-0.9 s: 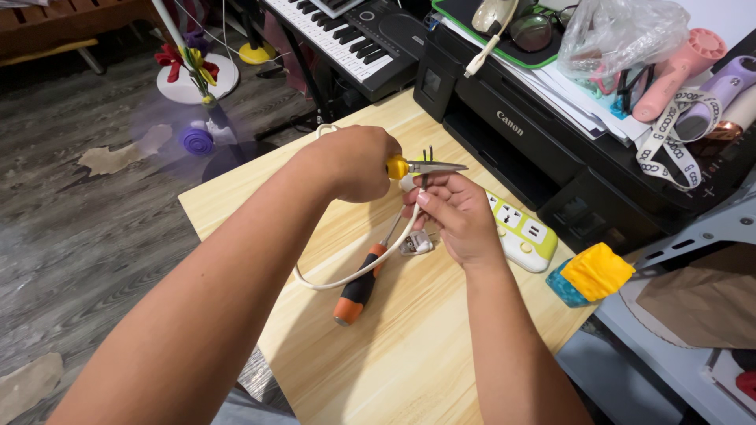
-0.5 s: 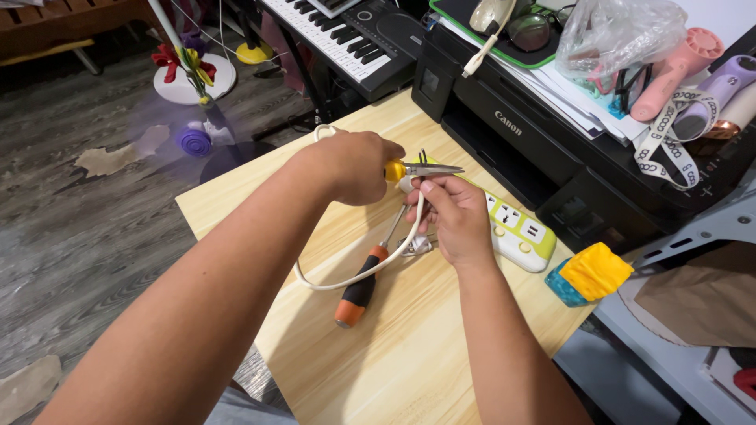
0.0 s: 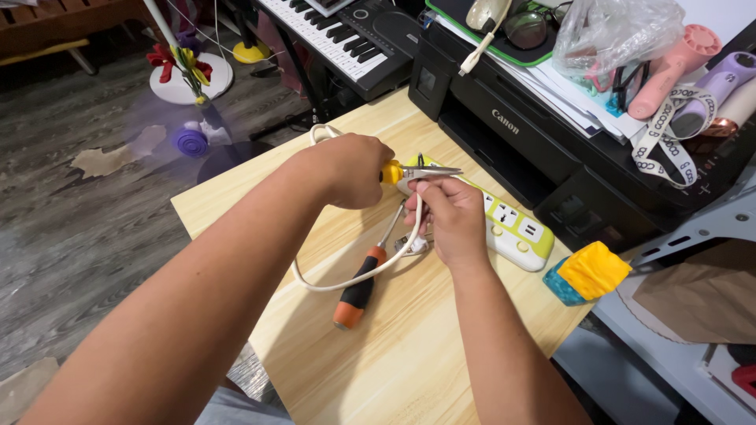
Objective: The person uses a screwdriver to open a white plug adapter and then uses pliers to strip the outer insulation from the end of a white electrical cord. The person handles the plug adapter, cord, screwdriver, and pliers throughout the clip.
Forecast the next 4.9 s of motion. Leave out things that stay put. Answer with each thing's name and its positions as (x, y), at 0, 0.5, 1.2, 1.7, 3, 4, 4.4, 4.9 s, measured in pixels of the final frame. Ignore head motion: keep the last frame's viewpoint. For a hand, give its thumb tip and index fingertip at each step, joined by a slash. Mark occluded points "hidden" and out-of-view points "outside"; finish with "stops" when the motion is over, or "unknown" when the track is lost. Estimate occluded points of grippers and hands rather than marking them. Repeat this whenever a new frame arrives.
yellow-handled needle-nose pliers: (398, 172) (395, 174) (385, 173) (342, 214) (379, 203) (365, 220) (295, 232) (336, 229)
white electrical cord: (387, 262) (390, 264) (381, 265) (381, 265) (375, 259) (393, 231) (361, 267) (360, 290)
left hand: (366, 189)/(380, 175) (367, 186)/(379, 175) (375, 193)/(367, 176) (334, 240)/(326, 244) (389, 231)/(378, 219) (394, 241)/(374, 235) (321, 243)/(315, 246) (352, 247)/(347, 230)
right hand: (422, 184)/(412, 187) (418, 184)/(408, 188) (412, 187)/(404, 190) (421, 185)/(413, 189) (418, 186)/(423, 173) (408, 211)/(402, 199) (379, 232)/(372, 228) (367, 238)/(371, 234)

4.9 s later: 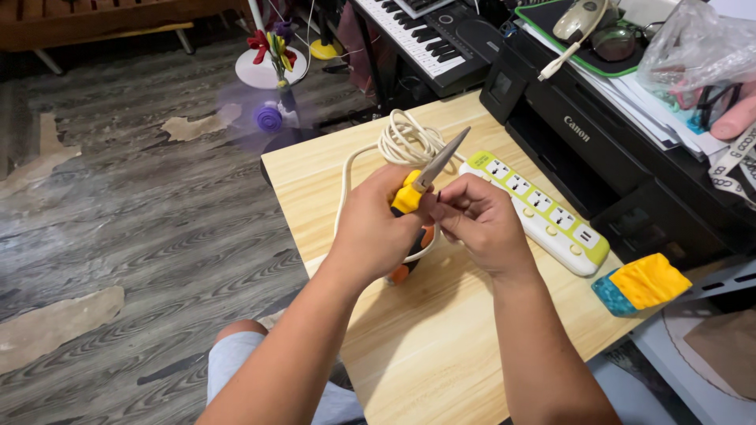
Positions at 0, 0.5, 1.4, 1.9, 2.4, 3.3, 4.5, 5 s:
yellow-handled needle-nose pliers: (413, 190) (408, 188) (397, 215) (396, 202) (409, 174) (414, 180) (412, 205) (421, 196)
white electrical cord: (423, 250) (424, 247) (424, 252) (423, 255) (423, 244) (432, 239) (434, 235) (437, 243)
left hand: (425, 209)/(423, 193) (422, 200)/(418, 188) (390, 243)/(397, 218) (376, 233)/(399, 183) (382, 199)/(412, 154) (387, 206)/(412, 165) (401, 235)/(402, 219) (413, 229)/(411, 211)
right hand: (435, 207)/(439, 204) (445, 197)/(446, 194) (451, 194)/(452, 187) (449, 198)/(450, 190) (458, 173)/(459, 166) (473, 169)/(468, 161) (458, 176)/(458, 174) (457, 180)/(455, 179)

